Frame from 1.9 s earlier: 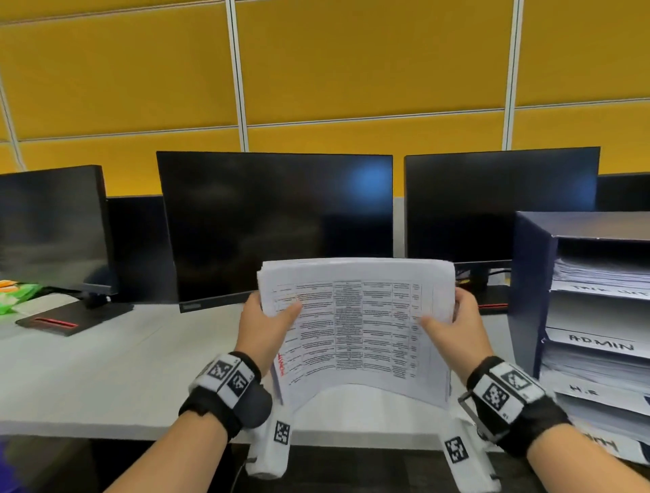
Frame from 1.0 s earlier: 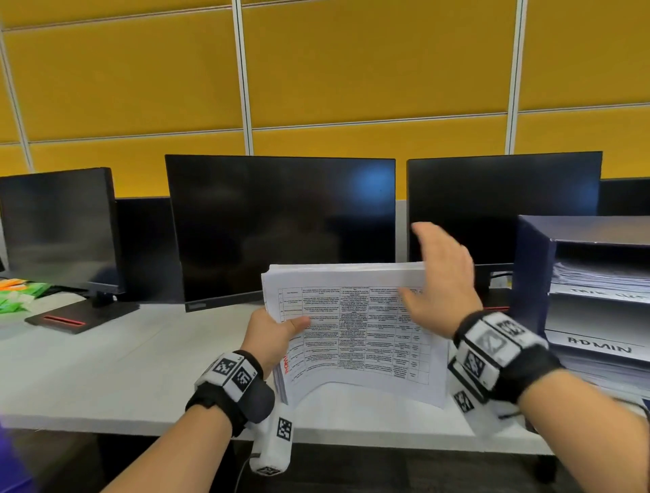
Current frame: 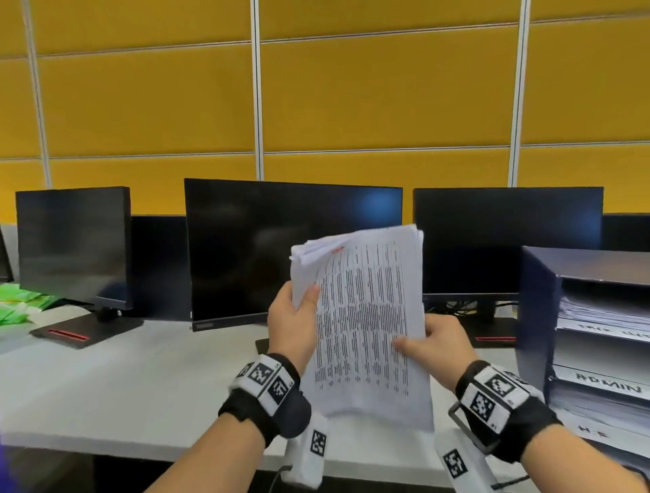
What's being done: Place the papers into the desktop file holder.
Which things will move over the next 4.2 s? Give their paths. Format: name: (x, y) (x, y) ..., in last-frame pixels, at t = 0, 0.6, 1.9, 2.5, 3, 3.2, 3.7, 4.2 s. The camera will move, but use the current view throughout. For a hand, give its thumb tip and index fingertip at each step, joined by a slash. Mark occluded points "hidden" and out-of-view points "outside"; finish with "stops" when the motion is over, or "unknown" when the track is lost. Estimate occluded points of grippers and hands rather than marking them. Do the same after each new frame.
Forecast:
stack of printed papers: (361, 325) (374, 332) (370, 336) (372, 335) (372, 335) (367, 336) (363, 337) (408, 338)
left hand: (313, 282)/(315, 280) (333, 310)/(317, 301) (329, 288)/(318, 275) (332, 308)/(330, 301) (326, 310)/(324, 291) (317, 307)/(322, 297) (308, 313)/(312, 297) (224, 292)/(219, 290)
right hand: (395, 339)/(393, 326) (404, 326)/(422, 295) (413, 316)/(416, 294) (413, 318)/(416, 296) (411, 318)/(410, 297) (411, 299)/(409, 292) (422, 300)/(412, 297) (463, 312)/(455, 298)

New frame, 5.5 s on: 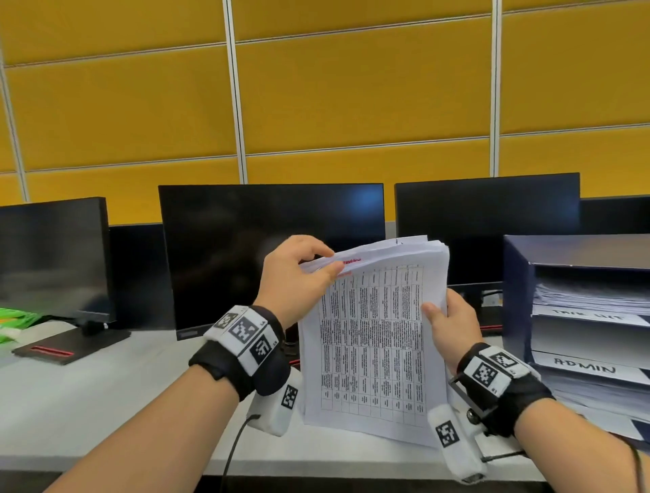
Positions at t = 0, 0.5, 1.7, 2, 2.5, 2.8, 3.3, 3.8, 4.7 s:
stack of printed papers: (374, 341) (367, 341) (390, 343) (406, 348) (382, 346) (386, 347) (380, 320) (377, 328) (374, 331)
left hand: (338, 258)/(334, 254) (292, 249)/(295, 256) (188, 274)/(190, 274) (162, 259)/(170, 259) (303, 250)/(302, 249) (314, 301)/(319, 282) (342, 292)/(336, 285) (340, 287)/(308, 272) (332, 286)/(305, 259)
right hand: (427, 303)/(423, 289) (425, 305)/(415, 292) (451, 309)/(448, 297) (461, 315)/(459, 300) (438, 311)/(434, 296) (441, 312)/(439, 297) (417, 309)/(422, 286) (410, 308)/(424, 278) (410, 304)/(428, 255)

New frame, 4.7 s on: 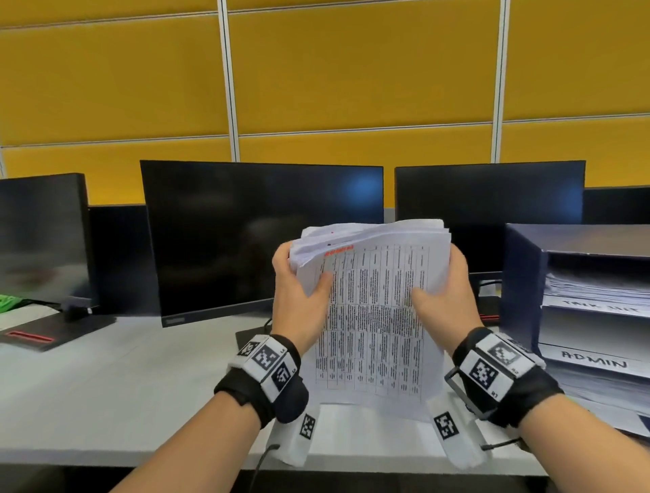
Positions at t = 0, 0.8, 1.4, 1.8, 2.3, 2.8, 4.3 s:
left hand: (329, 272)/(300, 242) (318, 281)/(306, 275) (304, 229)/(308, 239) (283, 238)/(272, 235) (179, 254)/(181, 266) (223, 237)/(216, 250) (333, 257)/(328, 260)
right hand: (411, 293)/(432, 241) (415, 303)/(419, 279) (414, 303)/(421, 276) (414, 301)/(419, 275) (425, 302)/(431, 277) (425, 306)/(428, 274) (427, 296)/(434, 267)

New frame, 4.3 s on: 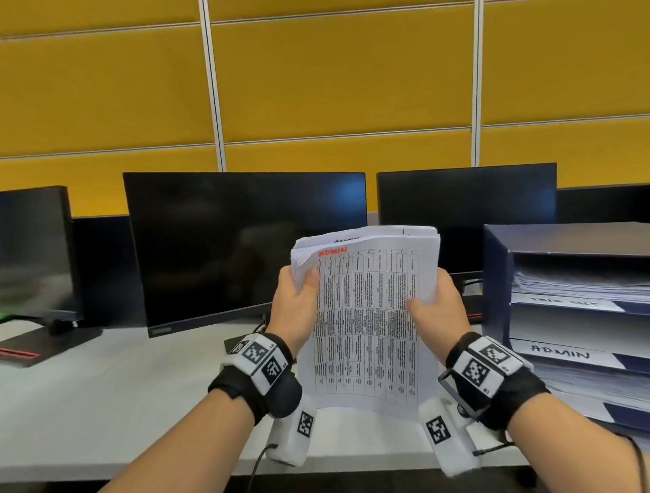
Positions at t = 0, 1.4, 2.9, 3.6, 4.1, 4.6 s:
stack of printed papers: (366, 320) (366, 325) outside outside outside outside
left hand: (314, 263)/(310, 265) (312, 325)/(310, 320) (587, 478)/(563, 422) (547, 359)/(515, 338) (565, 380)/(558, 368) (554, 353)/(546, 344)
right hand: (406, 297)/(412, 269) (425, 348)/(422, 316) outside outside outside outside

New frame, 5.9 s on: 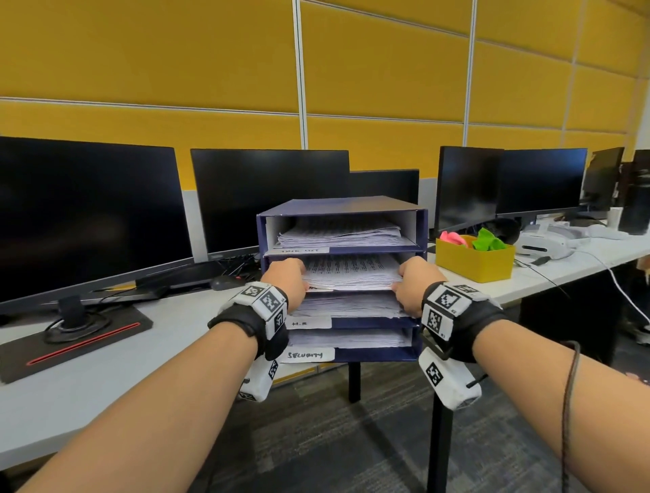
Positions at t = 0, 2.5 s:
left hand: (303, 284)/(301, 271) (293, 287)/(287, 273)

